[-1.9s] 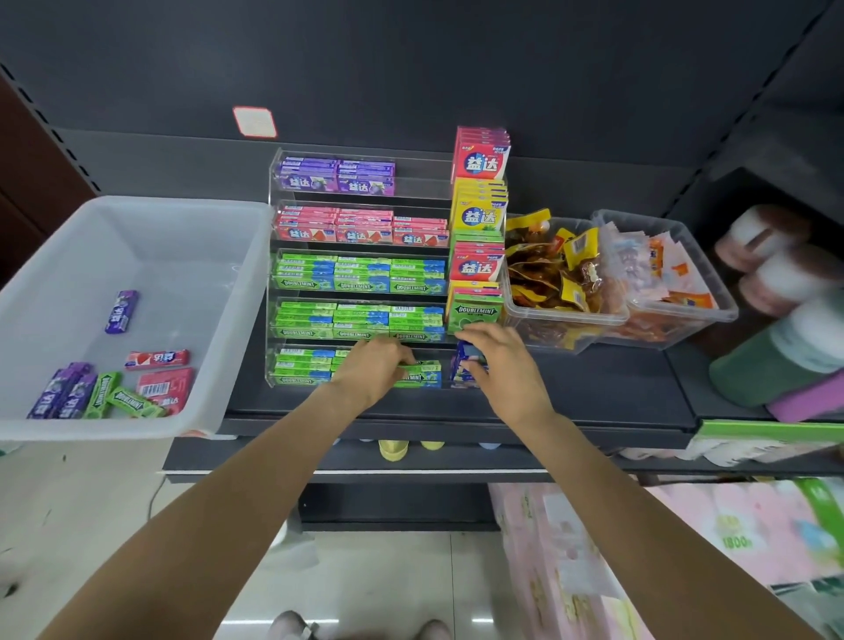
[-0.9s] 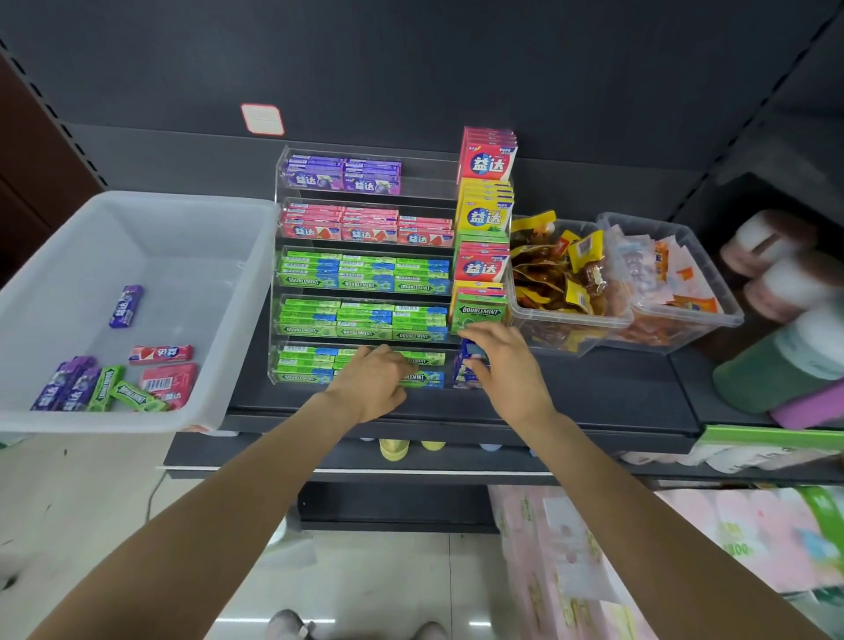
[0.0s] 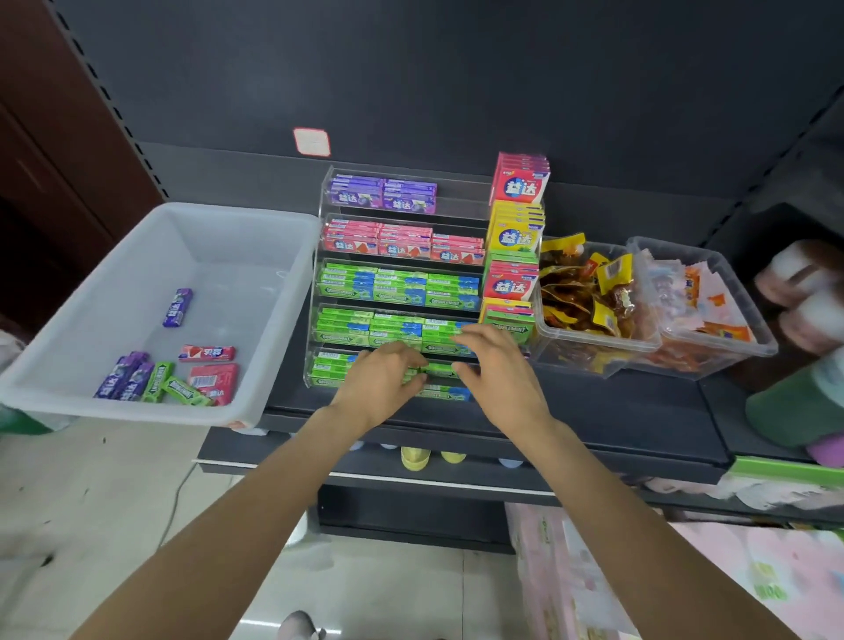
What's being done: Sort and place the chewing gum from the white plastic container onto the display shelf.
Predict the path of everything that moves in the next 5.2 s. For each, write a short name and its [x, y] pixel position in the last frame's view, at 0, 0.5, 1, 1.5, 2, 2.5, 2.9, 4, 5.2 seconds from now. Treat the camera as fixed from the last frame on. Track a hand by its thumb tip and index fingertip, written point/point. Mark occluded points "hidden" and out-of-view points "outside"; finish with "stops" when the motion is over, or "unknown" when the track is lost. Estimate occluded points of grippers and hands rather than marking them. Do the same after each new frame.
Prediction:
green gum stick pack: [158, 381] [158, 381] [158, 381] [152, 363] [240, 290] [437, 362] [447, 367] [445, 368] hidden
green gum stick pack: [187, 392] [187, 392] [186, 372] [207, 332] [299, 286] [483, 328] [494, 335] [462, 343] [448, 369]
left hand: [423, 369]/[426, 355] [140, 355]/[144, 333] [148, 401]/[178, 341] [163, 367]/[160, 336] [241, 296]/[237, 285] [425, 361]/[423, 356] [422, 373]/[437, 369] [449, 342]/[451, 329] [438, 393]/[449, 365]
right hand: [457, 359]/[451, 329] [207, 348]/[206, 321] [184, 386]/[203, 344] [216, 339]/[219, 330] [296, 298]/[304, 284] [485, 337]/[485, 325] [495, 339]/[493, 327] [477, 353]/[471, 329] [491, 363]/[489, 330]

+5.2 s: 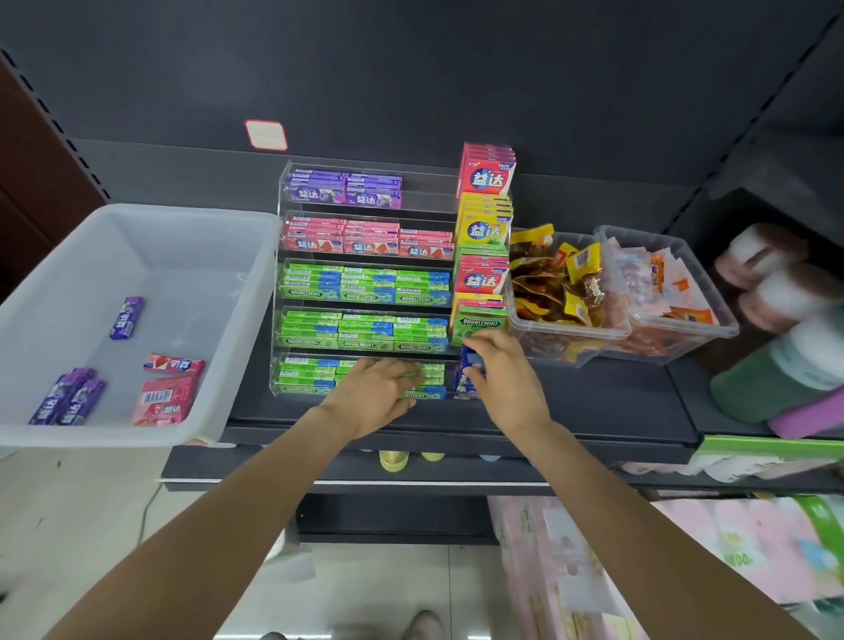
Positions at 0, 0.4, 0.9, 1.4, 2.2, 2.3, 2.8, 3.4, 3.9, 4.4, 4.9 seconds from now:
pink-red gum stick pack: [174, 364] [174, 364] [174, 364] [179, 349] [197, 275] [193, 281] [185, 274] [375, 207] [425, 219] stops
purple gum stick pack: [127, 318] [127, 318] [127, 318] [129, 309] [166, 302] [174, 310] [170, 285] [328, 189] [390, 203] [411, 209] [395, 215]
left hand: [417, 395]/[427, 366] [357, 344]/[362, 325] [96, 365]/[86, 313] [135, 357]/[132, 311] [152, 314]/[162, 308] [149, 319]/[163, 311] [152, 301]/[164, 276] [340, 197]/[336, 198] [396, 209]/[386, 207] [408, 207]/[408, 194] [396, 217]/[393, 208]
right hand: [470, 362]/[466, 329] [393, 341]/[394, 315] [142, 348]/[153, 311] [186, 346]/[193, 341] [185, 276]/[196, 257] [181, 281]/[186, 264] [178, 274]/[175, 252] [378, 203]/[376, 195] [460, 214]/[465, 189] [464, 214]/[467, 187] [442, 227]/[434, 203]

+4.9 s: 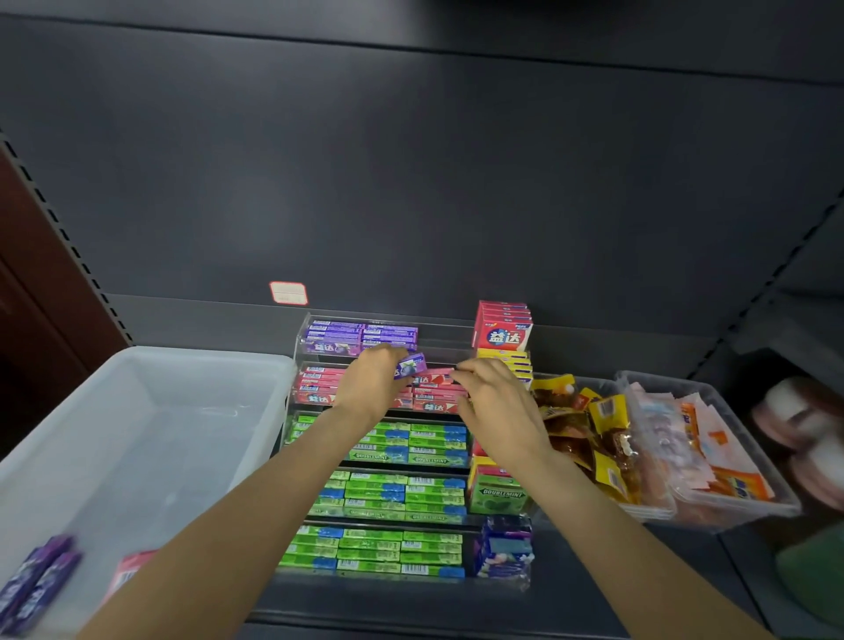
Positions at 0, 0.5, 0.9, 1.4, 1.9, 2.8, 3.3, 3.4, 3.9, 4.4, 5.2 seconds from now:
pink-red gum stick pack: [440, 375] [438, 375] [421, 376] [431, 374] [432, 378] [423, 375] [424, 374] [426, 375] [427, 380] [439, 379] [439, 379]
purple gum stick pack: [409, 366] [416, 366] [395, 365] [413, 363] [415, 366] [404, 360] [392, 370] [391, 370] [389, 367] [406, 347] [450, 356]
left hand: [410, 373]/[407, 361] [411, 371]/[414, 350] [395, 370]/[392, 355] [407, 368]/[408, 349] [414, 373]/[413, 352] [397, 372]/[398, 366] [381, 373]/[387, 363] [380, 374]/[386, 364] [379, 370]/[385, 359] [395, 354]/[403, 336] [447, 349]/[447, 340]
right hand: [459, 391]/[449, 364] [473, 387]/[462, 361] [433, 406]/[430, 366] [429, 409]/[426, 368] [445, 408]/[433, 375] [442, 407]/[425, 360] [442, 405]/[423, 355] [440, 408]/[415, 352] [438, 410]/[425, 368] [434, 392]/[419, 362] [488, 344]/[490, 292]

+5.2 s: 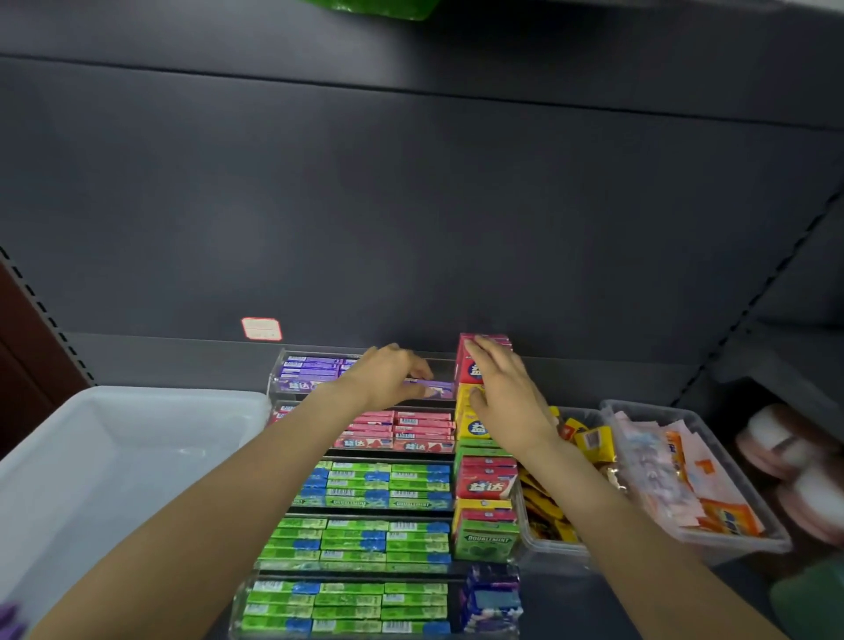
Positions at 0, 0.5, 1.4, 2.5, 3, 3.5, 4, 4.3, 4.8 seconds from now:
purple gum stick pack: outside outside outside outside outside [5, 609] [261, 419] [427, 359] [451, 342]
left hand: [428, 385]/[428, 375] [407, 382]/[415, 357] [405, 373]/[411, 359] outside outside outside [182, 432]/[203, 416] [377, 390]/[378, 366] [416, 386]/[418, 364]
right hand: [470, 380]/[471, 326] [443, 376]/[441, 331] [452, 391]/[449, 350] outside outside/[18, 604] outside/[15, 596] [280, 437]/[272, 424] [437, 369]/[430, 357] [455, 345]/[454, 335]

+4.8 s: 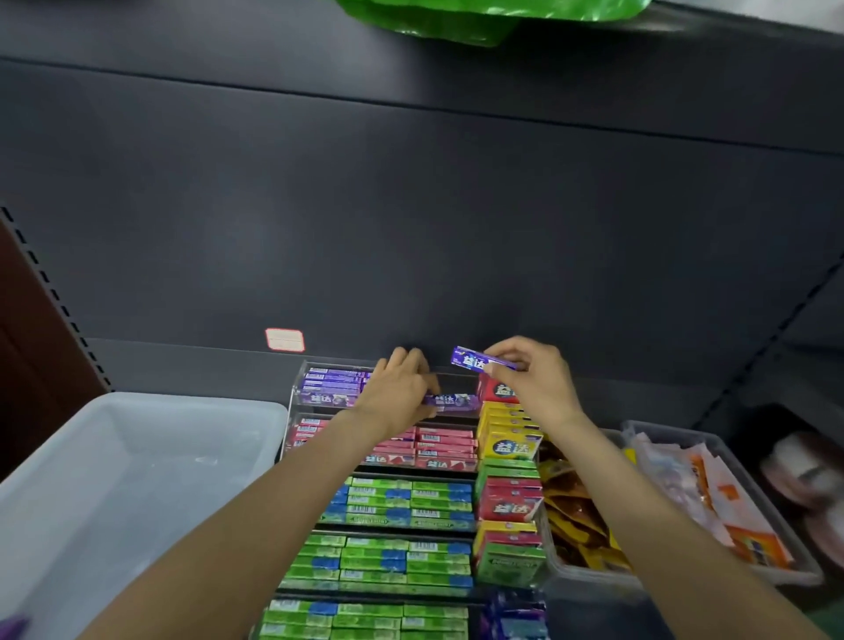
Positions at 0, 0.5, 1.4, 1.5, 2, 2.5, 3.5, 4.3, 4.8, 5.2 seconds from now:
purple gum stick pack: [480, 360] [479, 364] [470, 370] [468, 374] [449, 380] [452, 398] stops
purple gum stick pack: [11, 628] [11, 628] [11, 628] [11, 628] [11, 628] [11, 628] [11, 628] [11, 628] outside [20, 551]
left hand: [440, 403]/[441, 380] [439, 392]/[443, 383] [449, 367]/[455, 345] [444, 364]/[453, 357] [426, 364]/[432, 361] [437, 384]/[441, 378] [404, 388]/[404, 366] outside outside outside
right hand: [484, 363]/[483, 353] [483, 365]/[482, 354] [473, 370]/[472, 362] [470, 373]/[469, 363] [486, 390]/[486, 343] [497, 388]/[487, 342] [442, 392]/[433, 355] outside/[15, 592] outside outside/[5, 547]

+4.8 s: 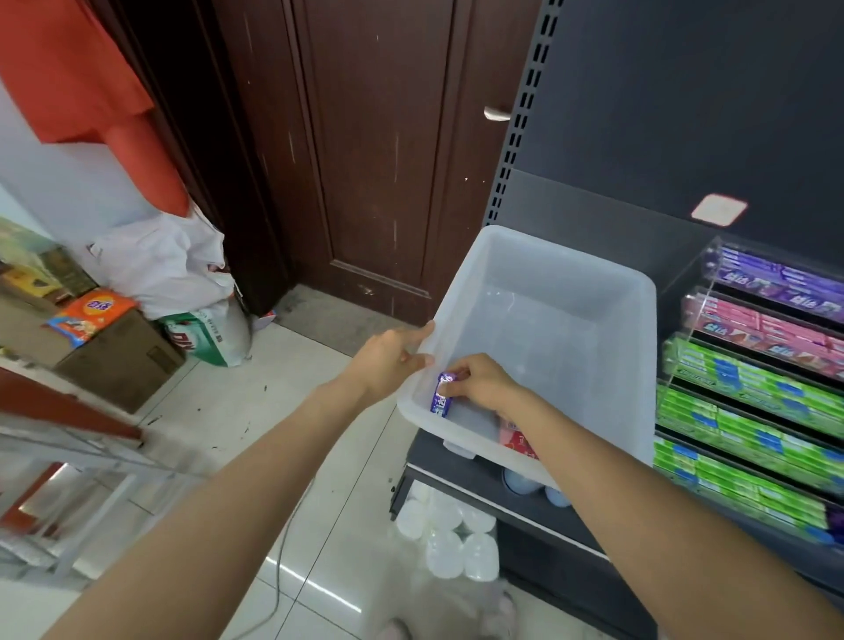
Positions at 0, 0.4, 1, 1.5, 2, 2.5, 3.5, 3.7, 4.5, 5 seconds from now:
purple gum stick pack: [443, 393] [519, 327] outside outside outside outside outside stops
purple gum stick pack: hidden [514, 336] outside outside outside outside outside outside outside outside
left hand: [431, 353]/[432, 316] [510, 340]/[506, 313] outside outside outside outside outside outside outside outside
right hand: [437, 392]/[442, 386] [529, 324]/[529, 320] outside outside outside outside outside stops

